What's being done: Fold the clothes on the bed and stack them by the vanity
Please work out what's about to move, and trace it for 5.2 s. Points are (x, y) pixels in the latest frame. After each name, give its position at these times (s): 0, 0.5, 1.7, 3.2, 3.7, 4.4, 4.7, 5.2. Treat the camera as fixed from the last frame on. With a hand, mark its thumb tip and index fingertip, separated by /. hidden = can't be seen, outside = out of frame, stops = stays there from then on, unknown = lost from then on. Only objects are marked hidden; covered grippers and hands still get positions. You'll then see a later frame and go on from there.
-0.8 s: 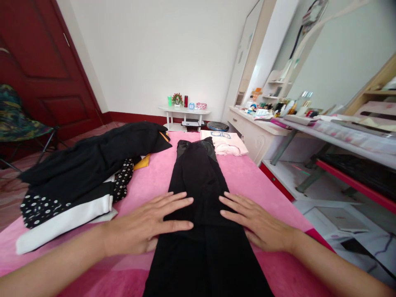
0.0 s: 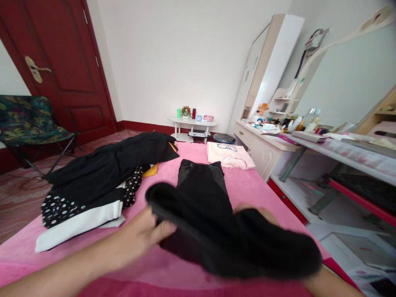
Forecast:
black leather-look top with lace: (207, 214) (201, 187) (196, 200) (201, 184) (195, 191) stops
left hand: (183, 220)/(192, 211) (186, 167)/(181, 166) (205, 177)/(202, 169) (187, 157)/(172, 147) (149, 182)/(159, 185) (197, 181)/(194, 170) (196, 181)/(193, 170) (183, 178)/(171, 175)
right hand: (237, 215)/(229, 223) (219, 171)/(221, 170) (208, 162)/(209, 156) (217, 157)/(220, 152) (234, 219)/(216, 202) (201, 178)/(203, 170) (213, 173)/(215, 170) (213, 178)/(222, 175)

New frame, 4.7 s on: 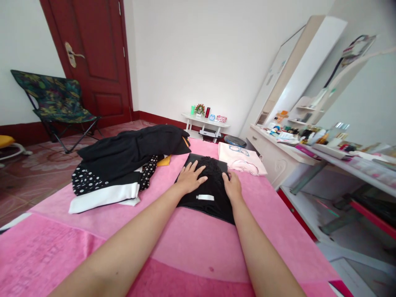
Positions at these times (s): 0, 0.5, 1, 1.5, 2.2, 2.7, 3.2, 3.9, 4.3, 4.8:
black leather-look top with lace: (208, 186) (207, 188) (206, 188) (214, 190) (239, 148) (235, 153) (238, 152) (243, 154) stops
left hand: (208, 178)/(206, 167) (195, 173)/(183, 169) (194, 175)/(182, 172) (213, 160)/(213, 175) (198, 173)/(199, 175) stops
right hand: (224, 174)/(226, 171) (224, 178)/(232, 177) unknown

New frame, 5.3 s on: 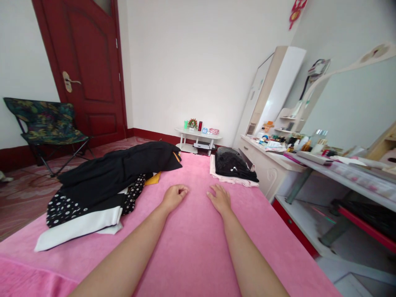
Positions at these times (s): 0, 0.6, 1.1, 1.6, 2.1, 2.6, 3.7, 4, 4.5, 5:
black pants with orange lining: (121, 164) (121, 164) (121, 164) (121, 164) (121, 164) (121, 164) (121, 164) (121, 164) (121, 164) (132, 162)
left hand: (187, 192)/(189, 193) (187, 192)/(189, 193) (187, 192)/(189, 194) (186, 192)/(189, 194) (187, 192)/(189, 194) (187, 192)/(189, 193) (186, 192)/(188, 193) (186, 192)/(189, 192) (142, 171)/(146, 165) (102, 168)/(93, 164)

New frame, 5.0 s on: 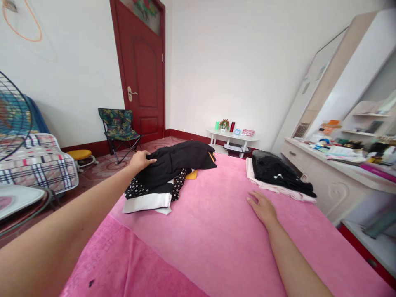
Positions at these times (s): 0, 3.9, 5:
black top with polka-dot sleeves: (156, 187) (221, 197) (220, 201)
black pants with orange lining: (176, 158) (164, 166) (164, 166)
left hand: (156, 161)/(150, 157) (204, 182)/(201, 168) (179, 147)/(177, 146)
right hand: (249, 198)/(249, 193) (241, 202)/(242, 201) (289, 167)/(282, 161)

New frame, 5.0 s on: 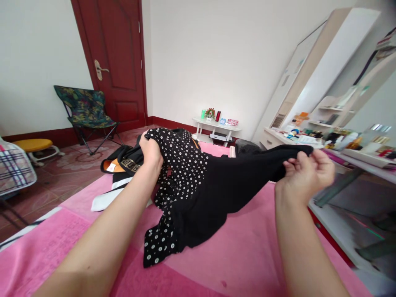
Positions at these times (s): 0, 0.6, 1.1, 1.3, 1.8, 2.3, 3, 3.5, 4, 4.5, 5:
black top with polka-dot sleeves: (201, 190) (199, 196) (190, 213) (191, 211) (221, 184) (225, 182) (225, 180) (212, 215) (208, 209) (259, 228) (255, 233)
left hand: (158, 133)/(156, 132) (173, 112)/(179, 115) (180, 119)/(184, 119) (176, 116)/(179, 117) (161, 144)/(165, 134) (242, 251)/(244, 221) (214, 178)/(211, 186) (207, 293)/outside outside (202, 181)/(206, 175) (234, 197)/(243, 189)

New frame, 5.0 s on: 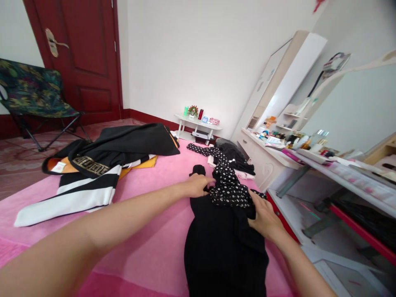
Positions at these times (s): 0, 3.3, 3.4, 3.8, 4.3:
black top with polka-dot sleeves: (226, 227) (188, 190) (196, 180) (196, 186) (196, 185)
left hand: (207, 194)/(217, 186) (128, 113)/(125, 108) (137, 112)/(136, 100) (149, 220)/(160, 197) (129, 162)/(133, 164)
right hand: (249, 215)/(248, 191) (274, 150)/(278, 147) (258, 150)/(266, 141) (218, 242)/(216, 219) (218, 242)/(213, 221)

